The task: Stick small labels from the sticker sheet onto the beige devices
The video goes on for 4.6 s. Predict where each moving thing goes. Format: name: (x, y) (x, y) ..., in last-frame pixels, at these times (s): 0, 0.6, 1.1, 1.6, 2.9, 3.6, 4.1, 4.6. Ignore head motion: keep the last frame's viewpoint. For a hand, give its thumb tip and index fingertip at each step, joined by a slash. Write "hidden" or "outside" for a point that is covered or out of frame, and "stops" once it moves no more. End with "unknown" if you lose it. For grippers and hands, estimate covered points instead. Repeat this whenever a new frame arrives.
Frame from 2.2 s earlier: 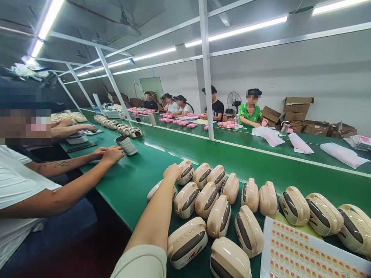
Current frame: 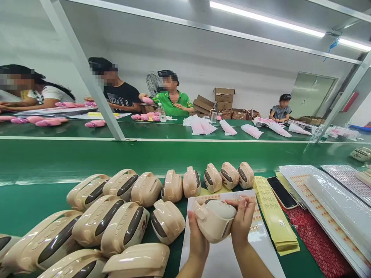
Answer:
beige speaker with handle: (214, 219) (216, 222) (215, 226) (212, 223) (220, 236) (211, 238) (205, 239) (206, 241)
left hand: (188, 212)/(208, 197) (207, 211)/(214, 199) (207, 209)/(213, 199) (206, 208)/(212, 203) (207, 247)/(217, 218) unknown
right hand: (243, 200)/(241, 201) (225, 213)/(228, 219) (221, 216)/(223, 220) (221, 226)/(216, 230) (230, 216)/(223, 224) (218, 194)/(218, 201) (226, 225)/(228, 235) (225, 231)/(227, 241)

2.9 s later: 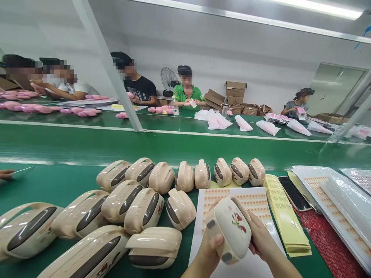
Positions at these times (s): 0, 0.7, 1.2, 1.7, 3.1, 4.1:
beige speaker with handle: (229, 229) (221, 228) (215, 227) (219, 229) hidden (225, 246)
right hand: (240, 211)/(232, 217) (228, 188)/(227, 195) (236, 219)/(238, 228) (234, 224)/(236, 234) (224, 192)/(225, 196) (227, 231)/(232, 239)

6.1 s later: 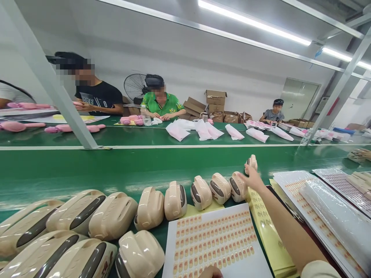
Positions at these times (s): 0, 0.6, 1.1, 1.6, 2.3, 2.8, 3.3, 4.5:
beige speaker with handle: (238, 187) (231, 252) outside (184, 265) (186, 268) outside outside outside
right hand: (242, 170)/(244, 166) (229, 222)/(229, 226) (204, 218)/(201, 223) (211, 261)/(215, 266) (208, 265)/(206, 266) (203, 221)/(200, 216) (195, 242)/(199, 246) outside/(203, 254)

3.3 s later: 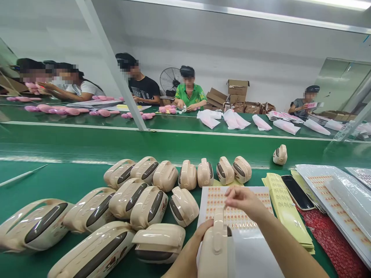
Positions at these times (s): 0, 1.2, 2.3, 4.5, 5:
beige speaker with handle: (217, 252) (231, 254) (236, 259) (264, 152) (264, 152)
beige speaker with handle: (242, 169) (242, 169) (242, 169) (251, 173) (233, 197)
left hand: (220, 277)/(217, 222) outside/(229, 226) outside/(238, 232) (232, 232)/(230, 210) unknown
right hand: (222, 203)/(225, 207) (229, 227)/(229, 212) (242, 255)/(231, 224) (259, 168)/(257, 167) (218, 189)/(215, 185)

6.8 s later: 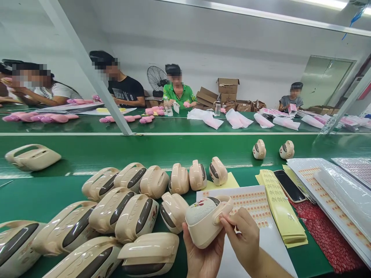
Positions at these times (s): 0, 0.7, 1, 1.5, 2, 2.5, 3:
beige speaker with handle: (207, 221) (208, 221) (207, 221) (205, 223) (213, 228) (225, 247) (225, 248)
left hand: (185, 222)/(207, 205) (186, 221)/(207, 205) (186, 221)/(207, 205) (184, 224)/(205, 208) (196, 251)/(205, 209) (229, 265)/(225, 220) (228, 270)/(222, 221)
right hand: (224, 219)/(220, 220) (220, 218)/(225, 222) (220, 217)/(223, 222) (223, 220)/(225, 198) (240, 203)/(239, 184) (233, 240)/(222, 218) (232, 237)/(227, 224)

